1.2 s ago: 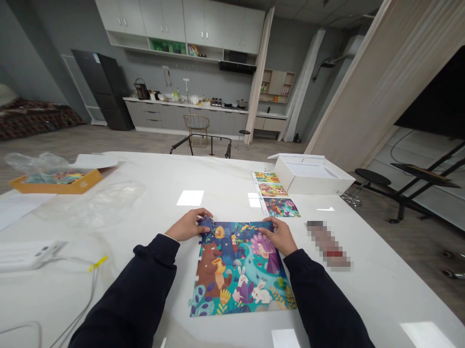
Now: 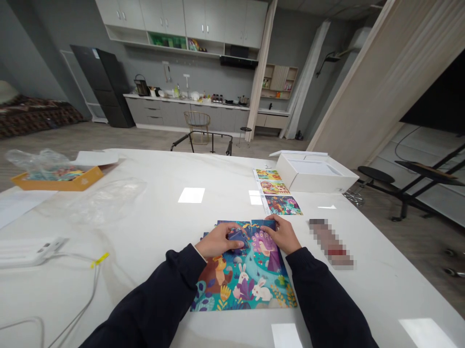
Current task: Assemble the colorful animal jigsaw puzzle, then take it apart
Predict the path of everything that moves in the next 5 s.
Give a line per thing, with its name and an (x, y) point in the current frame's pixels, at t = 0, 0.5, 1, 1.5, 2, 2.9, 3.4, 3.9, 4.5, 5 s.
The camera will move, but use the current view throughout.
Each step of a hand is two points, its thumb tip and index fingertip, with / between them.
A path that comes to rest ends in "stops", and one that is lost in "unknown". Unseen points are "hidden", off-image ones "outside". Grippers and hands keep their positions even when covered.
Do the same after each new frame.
stack of dark blue puzzle pieces: (237, 238) (254, 244) (263, 249) (243, 234) (240, 233) (229, 224) (190, 212) (191, 210) (189, 215) (189, 215)
left hand: (248, 245)/(245, 236) (262, 255)/(264, 242) (270, 262)/(271, 247) (249, 243)/(248, 230) (244, 243)/(243, 232) (235, 228)/(230, 215) (194, 212)/(189, 209) (195, 207)/(196, 202) (223, 229)/(223, 221) (228, 223)/(227, 215)
right hand: (262, 225)/(266, 223) (264, 225)/(265, 223) (265, 220)/(268, 218) (254, 231)/(253, 230) (249, 230)/(250, 231) (258, 225)/(252, 217) (246, 222)/(240, 216) (246, 225)/(245, 223) (247, 224)/(242, 222) (247, 225)/(240, 222)

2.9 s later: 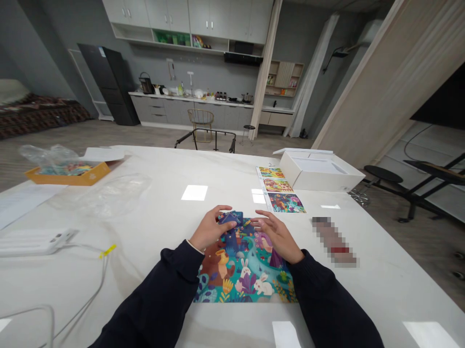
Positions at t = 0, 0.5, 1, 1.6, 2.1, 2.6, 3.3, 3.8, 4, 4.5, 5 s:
stack of dark blue puzzle pieces: (232, 219) (193, 207) (194, 206) (193, 210) stops
blue and yellow puzzle pieces: (225, 225) (225, 225) (225, 225) (226, 223) (227, 217) (240, 222) (244, 224) (247, 226) (248, 226) (248, 227) (249, 222)
left hand: (238, 223)/(233, 211) (197, 208)/(193, 205) (199, 203)/(199, 198) (226, 225)/(226, 217) (231, 219)/(230, 211) (234, 226)/(238, 218) (246, 226)/(247, 223) (246, 229)/(252, 225) (245, 228)/(251, 224) (247, 229)/(251, 226) (246, 222)/(254, 213)
right hand: (261, 221)/(255, 213) (248, 218)/(243, 213) (248, 222)/(248, 219) (250, 220)/(245, 218) (249, 222)/(243, 218) (252, 232)/(239, 216) (252, 230)/(247, 211) (250, 233)/(244, 207) (251, 234)/(244, 207) (251, 235)/(243, 208) (250, 230)/(248, 204)

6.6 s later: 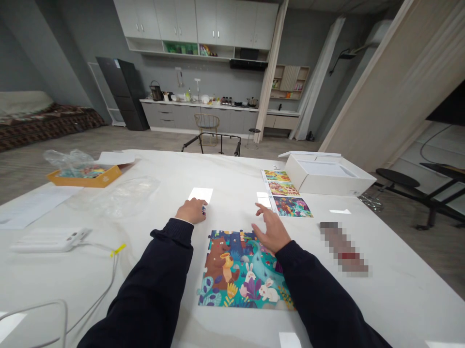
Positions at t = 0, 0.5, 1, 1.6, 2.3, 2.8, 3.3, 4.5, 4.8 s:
pink and purple puzzle pieces: hidden (279, 250) (279, 246) (286, 242) (289, 245) (277, 241) (272, 240) (286, 267) (279, 270)
left hand: (202, 218)/(205, 206) (220, 211)/(218, 199) (275, 268)/(279, 254) (274, 264)/(277, 255) (283, 298)/(277, 258) (278, 250)/(270, 237) (271, 234)/(266, 230) (289, 266)/(286, 260) (279, 266)/(281, 256)
right hand: (256, 223)/(256, 204) (285, 237)/(282, 228) (280, 249)/(281, 235) (281, 238)/(288, 231) (287, 236)/(289, 232) (280, 232)/(284, 229) (279, 240)/(272, 238) (297, 269)/(288, 247) (294, 312)/(291, 282)

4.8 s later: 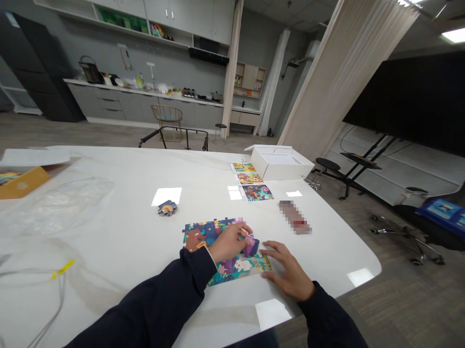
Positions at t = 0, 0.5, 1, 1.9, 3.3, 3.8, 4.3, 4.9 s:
pink and purple puzzle pieces: (250, 244) (249, 246) (254, 238) (168, 205) stops
teal puzzle pieces: hidden hidden hidden (188, 278) (187, 263) (200, 265) (204, 272) (206, 261)
left hand: (250, 241)/(251, 233) (249, 244)/(251, 238) (257, 236)/(256, 230) (164, 199)/(162, 195) (184, 267)/(191, 262) (200, 273)/(210, 272) (212, 283)/(211, 275) (201, 264)/(211, 260)
right hand: (264, 273)/(260, 251) (263, 270)/(263, 252) (264, 238)/(262, 234) (241, 248)/(238, 225) (196, 291)/(191, 267) (209, 293)/(201, 251) (214, 283)/(204, 258) (216, 289)/(205, 251)

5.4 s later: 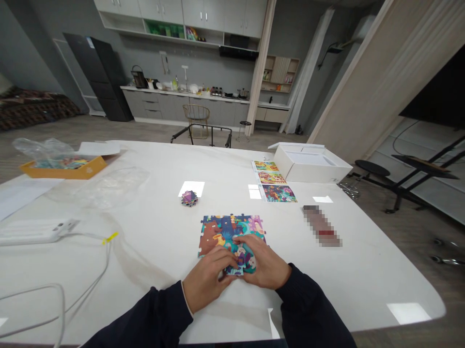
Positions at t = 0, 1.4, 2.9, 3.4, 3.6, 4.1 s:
teal puzzle pieces: (233, 266) (252, 267) (270, 260) (259, 237) (253, 228) (234, 229)
left hand: (238, 274)/(239, 272) (258, 282)/(257, 268) (266, 266)/(270, 259) (254, 242)/(262, 237) (248, 232)/(256, 228) (237, 236)/(240, 219)
right hand: (241, 274)/(234, 243) (258, 263)/(252, 242) (266, 239)/(257, 241) (279, 227)/(265, 223) (264, 212)/(246, 210) (240, 217)/(237, 208)

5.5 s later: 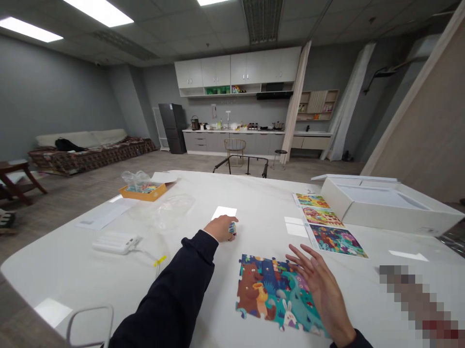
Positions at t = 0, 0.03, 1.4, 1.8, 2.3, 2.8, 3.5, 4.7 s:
brown and navy puzzle pieces: (248, 263) (248, 263) (246, 260) (247, 262) (248, 262) (246, 257) (250, 275) (241, 299)
left hand: (233, 240)/(237, 222) (233, 239)/(237, 219) (244, 267)/(254, 261) (245, 269)/(253, 263) (246, 268)/(255, 263) (249, 264)/(253, 256) (251, 283)/(254, 270) (233, 311)/(246, 288)
right hand: (313, 255)/(302, 246) (313, 255)/(301, 246) (273, 287)/(268, 265) (265, 299)/(254, 278) (262, 304)/(248, 283) (263, 299)/(249, 280) (257, 277)/(255, 286) (271, 279)/(270, 255)

